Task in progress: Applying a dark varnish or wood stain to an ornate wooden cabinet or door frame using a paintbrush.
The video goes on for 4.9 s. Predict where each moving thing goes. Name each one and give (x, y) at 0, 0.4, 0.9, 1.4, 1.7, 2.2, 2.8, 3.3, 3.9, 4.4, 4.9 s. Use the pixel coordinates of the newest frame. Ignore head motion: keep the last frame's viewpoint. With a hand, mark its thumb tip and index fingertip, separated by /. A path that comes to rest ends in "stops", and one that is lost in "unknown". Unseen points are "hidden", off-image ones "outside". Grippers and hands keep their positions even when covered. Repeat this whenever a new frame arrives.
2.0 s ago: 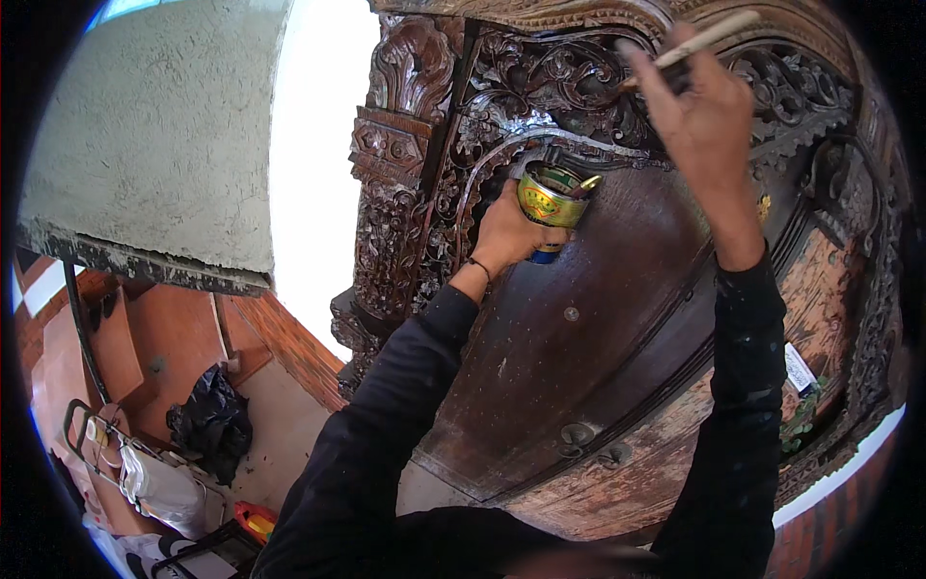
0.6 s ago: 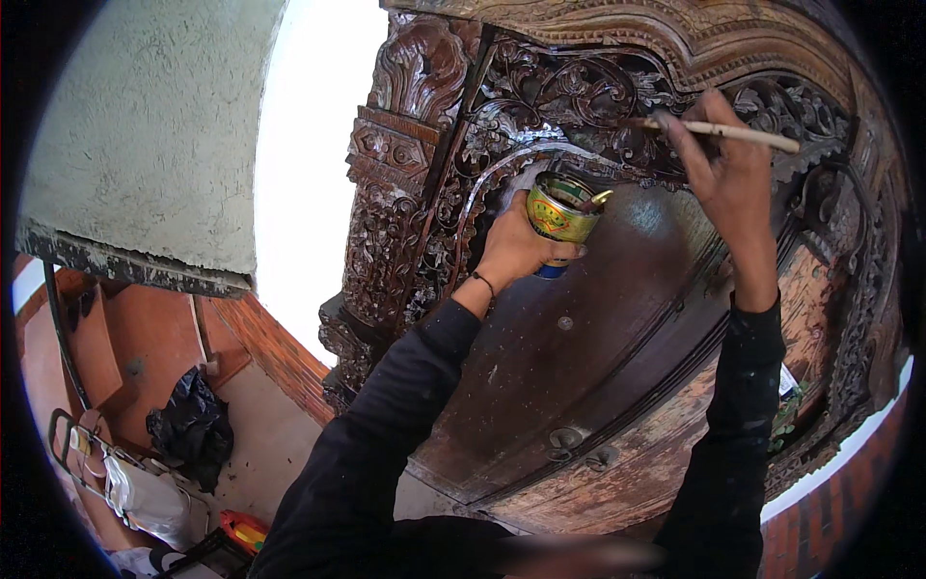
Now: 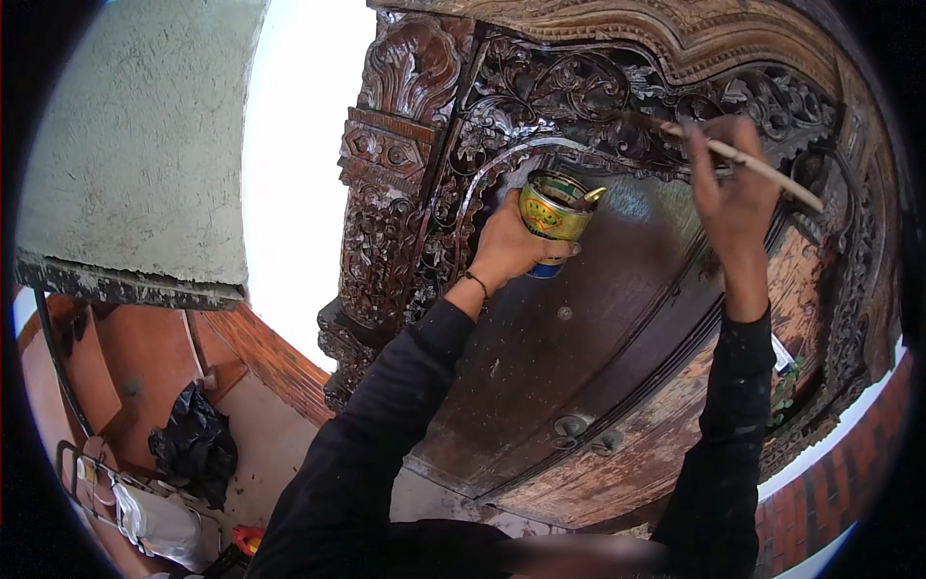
yellow and blue varnish can: (554, 216) (564, 214) (565, 220) (568, 221) (570, 216) (582, 217) (589, 223) (593, 222) (525, 347) (528, 350) (592, 254)
long wooden paintbrush: (728, 152) (715, 98) (692, 129) (631, 159) (651, 122) (658, 47) (581, 14) (629, 11) (620, 308) (630, 324) (716, 249)
left hand: (575, 251)/(532, 200) (584, 248)/(542, 201) (584, 254)/(543, 207) (585, 256)/(542, 206) (588, 251)/(547, 203) (598, 252)/(552, 203) (594, 259)/(563, 207) (594, 265)/(569, 211) (524, 386)/(514, 318) (526, 387)/(515, 321) (592, 291)/(563, 234)
right hand: (681, 126)/(700, 136) (669, 73)/(690, 85) (659, 110)/(662, 102) (614, 128)/(625, 130) (633, 101)/(637, 86) (628, 66)/(624, 41) (575, 29)/(561, 17) (667, 22)/(647, 8) (631, 306)/(658, 294) (605, 325)/(625, 315) (728, 266)/(741, 268)

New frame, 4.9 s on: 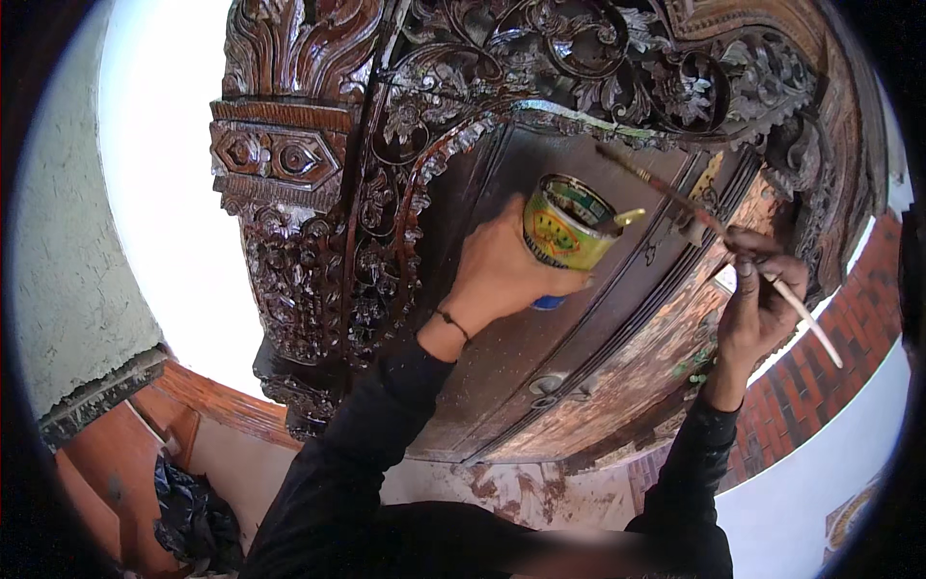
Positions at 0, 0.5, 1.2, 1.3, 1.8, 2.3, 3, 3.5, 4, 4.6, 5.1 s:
yellow and blue varnish can: (567, 233) (566, 198) (560, 195) (563, 197) (557, 194) (551, 197) (546, 201) stops
long wooden paintbrush: (728, 237) (770, 104) (701, 93) (725, 83) (732, 38) outside (747, 38) (678, 156) (587, 193) (602, 189) (741, 133)
left hand: (580, 282)/(521, 208) (580, 245)/(516, 178) (571, 241)/(522, 185) (572, 241)/(523, 184) (568, 238)/(522, 182) (566, 242)/(518, 186) (562, 244)/(510, 187) (552, 244)/(499, 190) stops
right hand: (741, 256)/(757, 262) (770, 109)/(780, 102) (665, 64)/(658, 52) (666, 58)/(661, 45) (685, 32)/(668, 22) outside (709, 39)/(698, 19) (646, 131)/(634, 105) (595, 186)/(574, 169) (604, 176)/(584, 163) (686, 106)/(680, 81)

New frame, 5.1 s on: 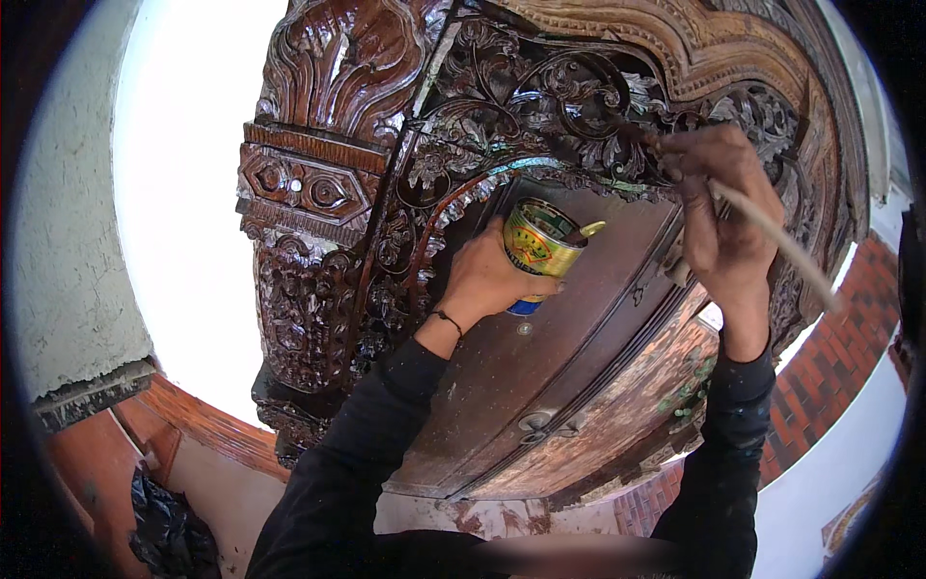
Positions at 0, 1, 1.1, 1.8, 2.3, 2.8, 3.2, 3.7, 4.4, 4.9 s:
yellow and blue varnish can: (543, 246) (523, 250) (523, 251) (502, 259) (505, 263) (502, 266) (516, 291) (504, 323) (464, 395) (475, 443)
long wooden paintbrush: (723, 193) (703, 221) (705, 224) (731, 108) (737, 165) (707, 177) (730, 191) (737, 241) (633, 370) (624, 412)
left hand: (554, 290)/(504, 233) (543, 290)/(505, 235) (541, 290)/(504, 235) (523, 297)/(483, 244) (522, 298)/(484, 247) (521, 304)/(482, 252) (533, 330)/(497, 274) (523, 367)/(486, 304) (493, 430)/(447, 375) (505, 467)/(452, 425)
right hand: (679, 170)/(676, 151) (675, 191)/(691, 203) (675, 191)/(691, 203) (683, 96)/(700, 99) (703, 139)/(710, 138) (683, 156)/(689, 154) (693, 164)/(704, 159) (702, 207)/(715, 211) (648, 392)/(647, 393) (651, 412)/(654, 406)

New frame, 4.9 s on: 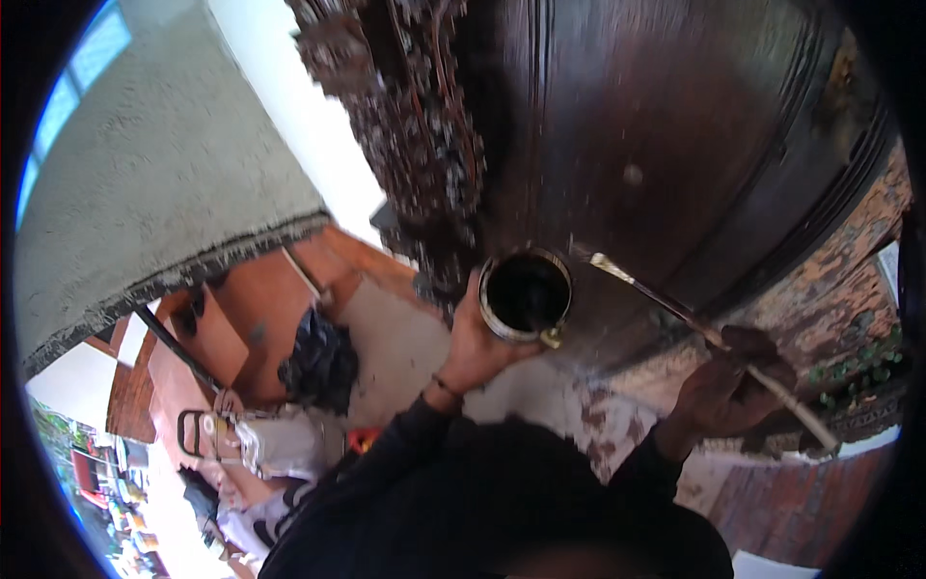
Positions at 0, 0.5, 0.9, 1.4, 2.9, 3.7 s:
yellow and blue varnish can: (525, 297) (531, 330) (517, 304) (560, 140) (538, 90) (538, 81)
long wooden paintbrush: (705, 333) (611, 326) (624, 332) (701, 193) hidden hidden
left hand: (551, 340)/(508, 268) (544, 366)/(511, 286) (529, 344)/(499, 276) (576, 197)/(536, 121) (558, 133)/(516, 75) (562, 127)/(523, 71)
right hand: (737, 354)/(756, 351) (568, 326)/(589, 315) (590, 318)/(618, 320) (733, 238)/(732, 224) unknown

